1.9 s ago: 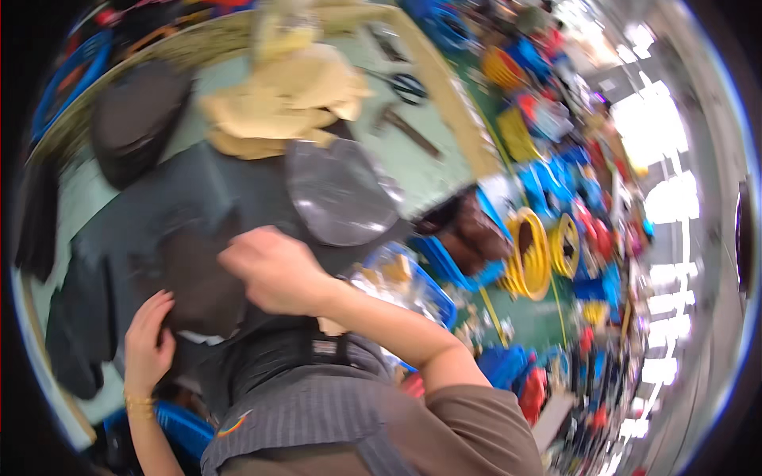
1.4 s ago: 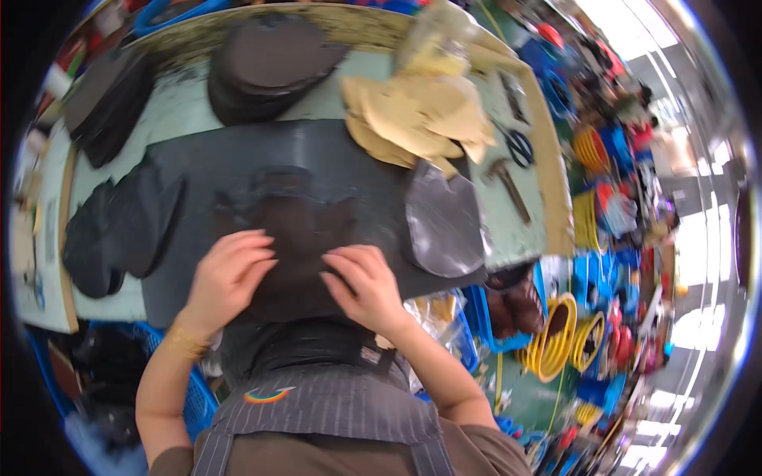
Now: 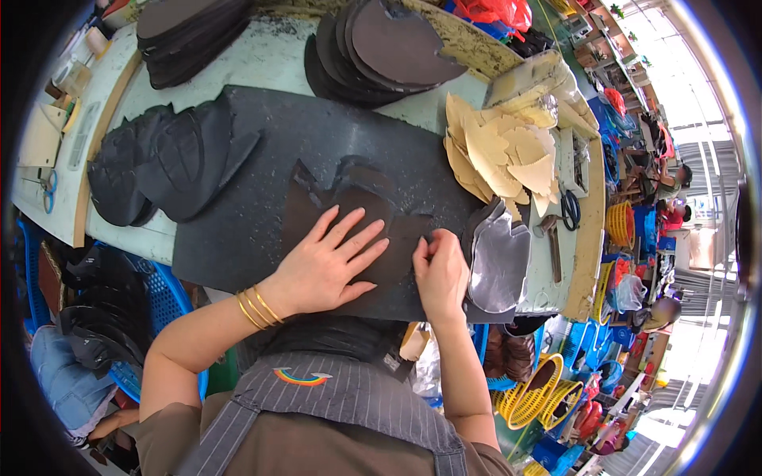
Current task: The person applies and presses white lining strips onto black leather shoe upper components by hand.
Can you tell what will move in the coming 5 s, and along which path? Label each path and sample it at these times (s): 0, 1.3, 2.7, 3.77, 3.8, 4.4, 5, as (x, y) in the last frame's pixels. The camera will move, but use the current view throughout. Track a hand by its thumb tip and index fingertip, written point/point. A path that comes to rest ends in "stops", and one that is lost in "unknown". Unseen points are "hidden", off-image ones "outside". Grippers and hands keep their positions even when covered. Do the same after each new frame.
dark brown lining piece: (357, 244) (378, 230) hidden hidden hidden hidden hidden
black leather shoe upper: (196, 158) (270, 170) (357, 208) stops
white serrated lining strip: hidden hidden (416, 146) (386, 249) (380, 254) (353, 334) (362, 293)
tan backing paper: hidden hidden (416, 146) hidden hidden (457, 346) hidden
left hand: (368, 288)/(382, 243) (198, 230)/(182, 183) (356, 165)/(350, 160) (352, 257)/(361, 243) (355, 259)/(364, 249) (316, 271)/(318, 291) (299, 269)/(336, 278)
right hand: (427, 243)/(438, 237) (302, 209)/(281, 216) (518, 124)/(521, 125) (390, 270)/(395, 267) (402, 264)/(402, 262) (437, 366)/(442, 357) (378, 315)/(389, 305)

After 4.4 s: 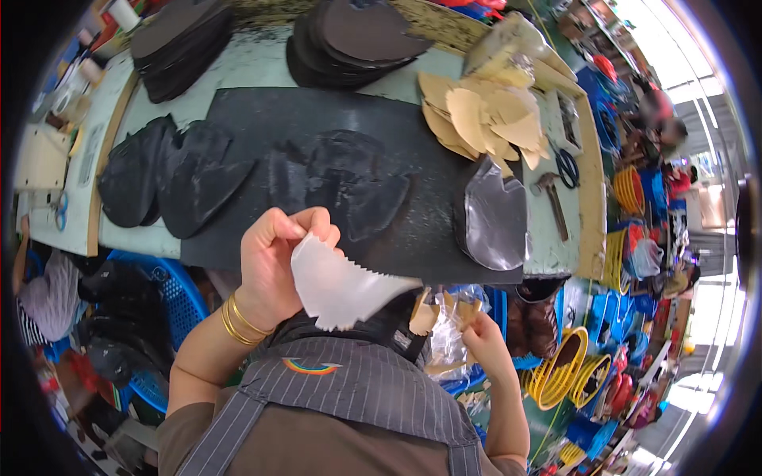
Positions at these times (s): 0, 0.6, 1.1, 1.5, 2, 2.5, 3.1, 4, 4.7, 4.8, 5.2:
white serrated lining strip: (343, 288) (348, 247) (393, 207) (332, 150) (335, 176) (333, 202) (348, 208) (399, 305) (443, 259) (397, 290) (373, 251)
left hand: (301, 228)/(304, 248) (284, 226)/(318, 229) (351, 234)/(353, 218) (347, 210)/(354, 202) (356, 240)/(365, 232) (350, 263)/(361, 249) (356, 272)/(362, 262) (347, 324)/(369, 277) (256, 303)/(236, 253) (317, 307)/(310, 279) (363, 272)/(369, 279)
right hand: (449, 336)/(454, 327) (373, 276)/(378, 259) (394, 217)/(413, 218) (396, 235)/(397, 221) (379, 250)/(382, 241) (463, 272)/(458, 256) (378, 276)/(383, 266) (404, 289)/(416, 267) (431, 308)/(413, 324) (413, 307)/(390, 326) (414, 319)/(423, 285)

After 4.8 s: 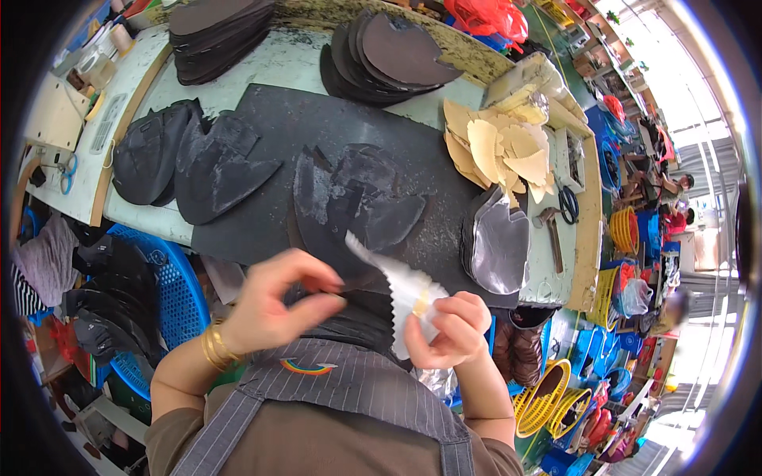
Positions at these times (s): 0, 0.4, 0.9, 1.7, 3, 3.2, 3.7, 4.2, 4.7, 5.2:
white serrated lining strip: (407, 297) (386, 258) (366, 225) (389, 274) (367, 296) (338, 257) (339, 235) (354, 226) (324, 229) (324, 229)
dark brown lining piece: (499, 245) (499, 245) (499, 245) (499, 245) (499, 245) (499, 245) (499, 245) (499, 245) (488, 229) (414, 212)
left hand: (332, 305)/(327, 278) (380, 277)/(384, 284) (377, 274)/(376, 272) (345, 319)/(352, 315) (286, 330)/(319, 250) (317, 274)/(316, 202) (327, 235)/(320, 216) (350, 291)/(360, 238) (413, 280)/(408, 260) (392, 234)/(402, 230)
right hand: (419, 316)/(399, 331) (423, 325)/(438, 293) (401, 288)/(399, 266) (430, 317)/(433, 309) (401, 343)/(405, 338) (399, 278)/(415, 268) (377, 248)/(389, 244) (447, 339)/(441, 327) (479, 261)/(481, 259) (415, 251)/(417, 229)

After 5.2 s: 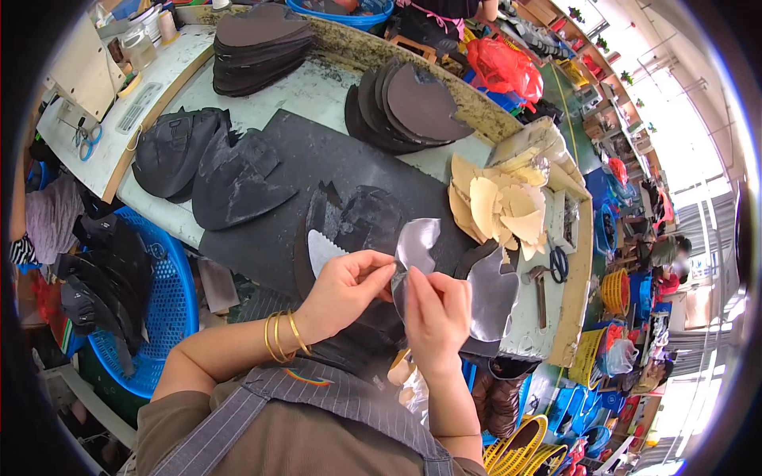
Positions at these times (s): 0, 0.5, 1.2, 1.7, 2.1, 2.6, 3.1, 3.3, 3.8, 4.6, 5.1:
dark brown lining piece: (414, 256) (392, 237) (406, 263) (376, 274) (352, 326) (385, 299) (368, 247) (359, 248) (357, 253) (365, 246) (364, 248)
left hand: (392, 273)/(401, 271) (395, 273)/(404, 270) (400, 263)/(407, 276) (391, 259)/(396, 256) (367, 288)/(377, 280) (344, 335)/(334, 338) (330, 214)/(332, 211) (320, 218)/(317, 209) (320, 221)/(324, 203) (302, 260)/(332, 239) (311, 266)/(335, 253)
right hand: (410, 292)/(415, 271) (417, 280)/(422, 264) (403, 289)/(412, 289) (443, 407)/(438, 401) (462, 299)/(460, 287) (438, 297)/(410, 273) (405, 259)/(400, 256) (392, 263)/(392, 261) (388, 265)/(391, 261) (409, 287)/(420, 268) (381, 307)/(391, 257)

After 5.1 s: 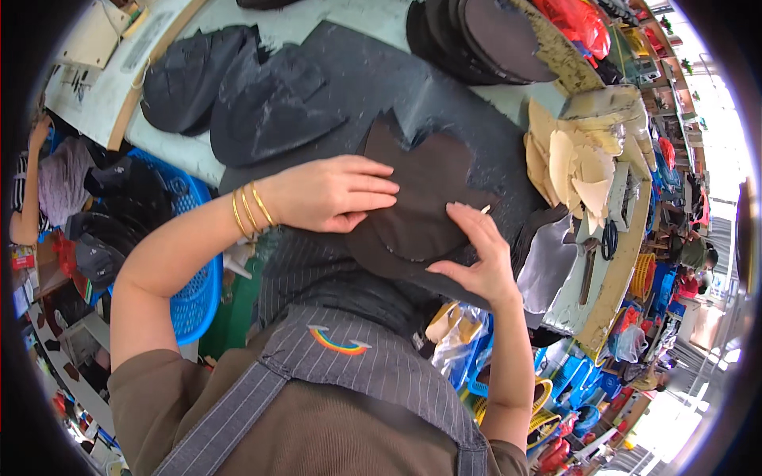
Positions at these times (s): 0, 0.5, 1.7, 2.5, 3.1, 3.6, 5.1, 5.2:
black leather shoe upper: (268, 109) (268, 109) (268, 109) (268, 109) (291, 86) (428, 175) stops
dark brown lining piece: (423, 196) (425, 198) (420, 201) (413, 196) (407, 202) hidden hidden hidden
white serrated lining strip: hidden hidden hidden hidden hidden (488, 185) (426, 310) (453, 319)
tan backing paper: hidden hidden hidden hidden hidden (500, 184) (452, 368) (447, 362)
left hand: (358, 214)/(388, 200) (365, 213)/(371, 210) (384, 182)/(384, 188) (435, 215)/(449, 169) (241, 119)/(246, 104) (465, 212)/(473, 189) (427, 278)/(427, 281) (449, 306)/(451, 298)
right hand: (434, 267)/(453, 211) (438, 270)/(457, 212) (452, 252)/(453, 230) (457, 232)/(485, 206) (451, 169)/(470, 142) (513, 241)/(512, 218) (447, 334)/(467, 311) (443, 325)/(468, 300)

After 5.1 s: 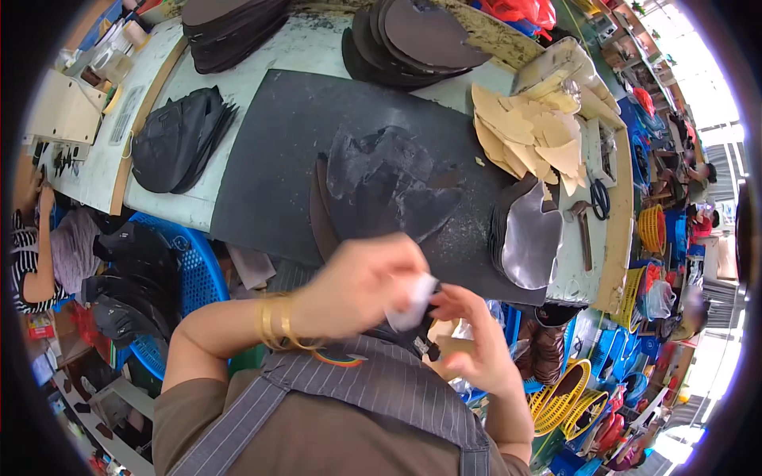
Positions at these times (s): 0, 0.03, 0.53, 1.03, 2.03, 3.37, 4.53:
white serrated lining strip: (411, 301) (443, 306) (385, 232) (384, 230) (366, 212) stops
dark brown lining piece: hidden hidden hidden hidden hidden (426, 176) (428, 249)
left hand: (385, 261)/(388, 265) (414, 283)/(416, 277) (347, 192)/(349, 178) (385, 274)/(398, 229) (508, 256)/(506, 239) (438, 218)/(448, 210) (433, 237)/(436, 233)
right hand: (439, 321)/(454, 296) (430, 312)/(450, 283) (390, 229)/(410, 217) (417, 239)/(439, 229) (561, 258)/(562, 247) (459, 215)/(459, 199) (485, 377)/(488, 374)

